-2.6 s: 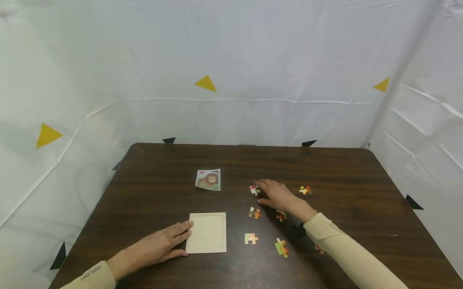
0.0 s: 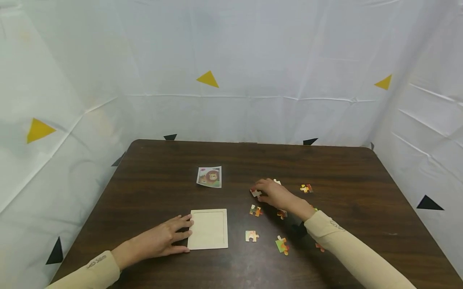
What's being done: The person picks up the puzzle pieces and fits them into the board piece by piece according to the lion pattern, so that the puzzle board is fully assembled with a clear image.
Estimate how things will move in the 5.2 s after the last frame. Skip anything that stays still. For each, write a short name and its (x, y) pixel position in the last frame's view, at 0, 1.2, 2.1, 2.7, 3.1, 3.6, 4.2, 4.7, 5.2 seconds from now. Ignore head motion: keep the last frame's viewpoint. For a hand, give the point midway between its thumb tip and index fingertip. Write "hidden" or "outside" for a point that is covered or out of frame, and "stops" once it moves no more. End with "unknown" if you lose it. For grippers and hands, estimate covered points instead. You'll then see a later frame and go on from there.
white puzzle piece with pink mark: (255, 193) (252, 188) (204, 209) (199, 216) stops
right hand: (255, 192) (253, 187) (209, 206) (204, 212) (203, 215) (201, 217) (201, 220) (203, 214) (241, 192)

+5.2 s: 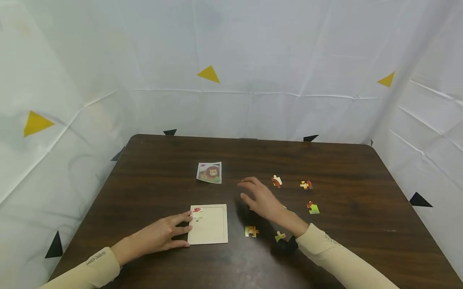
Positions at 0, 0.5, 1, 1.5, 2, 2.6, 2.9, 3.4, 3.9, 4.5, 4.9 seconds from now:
white and brown puzzle piece: (276, 181) (276, 181) (276, 181) (277, 182) (269, 183) (271, 184) (270, 184) (257, 178) (226, 195) (206, 212) (205, 212)
right hand: (241, 189) (275, 177) (287, 175) (280, 178) (264, 182) (271, 183) (271, 182) (260, 179) (231, 196) (212, 213) (210, 214)

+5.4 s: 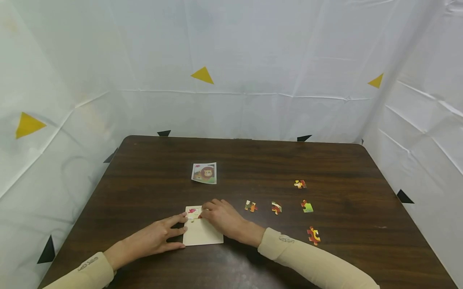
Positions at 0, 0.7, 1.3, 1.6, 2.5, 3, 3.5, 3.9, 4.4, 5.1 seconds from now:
right hand: (206, 215) (208, 217) (207, 217) (207, 215) (245, 191) (284, 176) (288, 187) (278, 198) (273, 205) (273, 209)

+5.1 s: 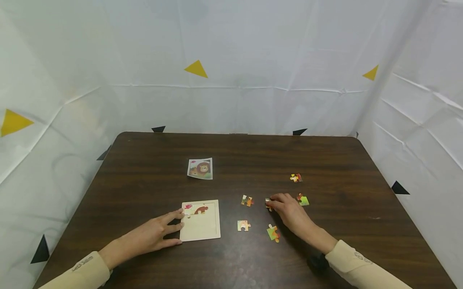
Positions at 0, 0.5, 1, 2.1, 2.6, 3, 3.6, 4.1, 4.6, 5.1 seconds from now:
brown, white and green puzzle piece: (269, 204) (268, 201) (257, 192) (211, 208) stops
right hand: (270, 203) (269, 200) (258, 192) (213, 209) (212, 211) stops

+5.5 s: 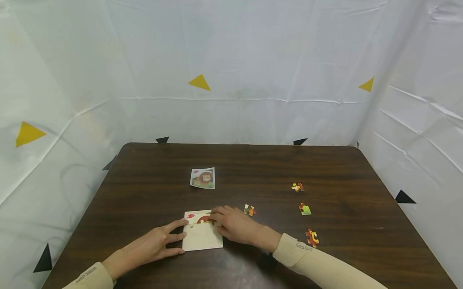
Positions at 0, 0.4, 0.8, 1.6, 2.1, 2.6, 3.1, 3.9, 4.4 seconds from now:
orange, green and white puzzle piece: (250, 210) (250, 210) (250, 210) (250, 210) (248, 209) (247, 211) (247, 211) (212, 220) (191, 227)
right hand: (215, 220) (219, 215) (244, 190) (254, 200) (249, 206) (247, 208) (248, 209) (214, 215) (197, 227)

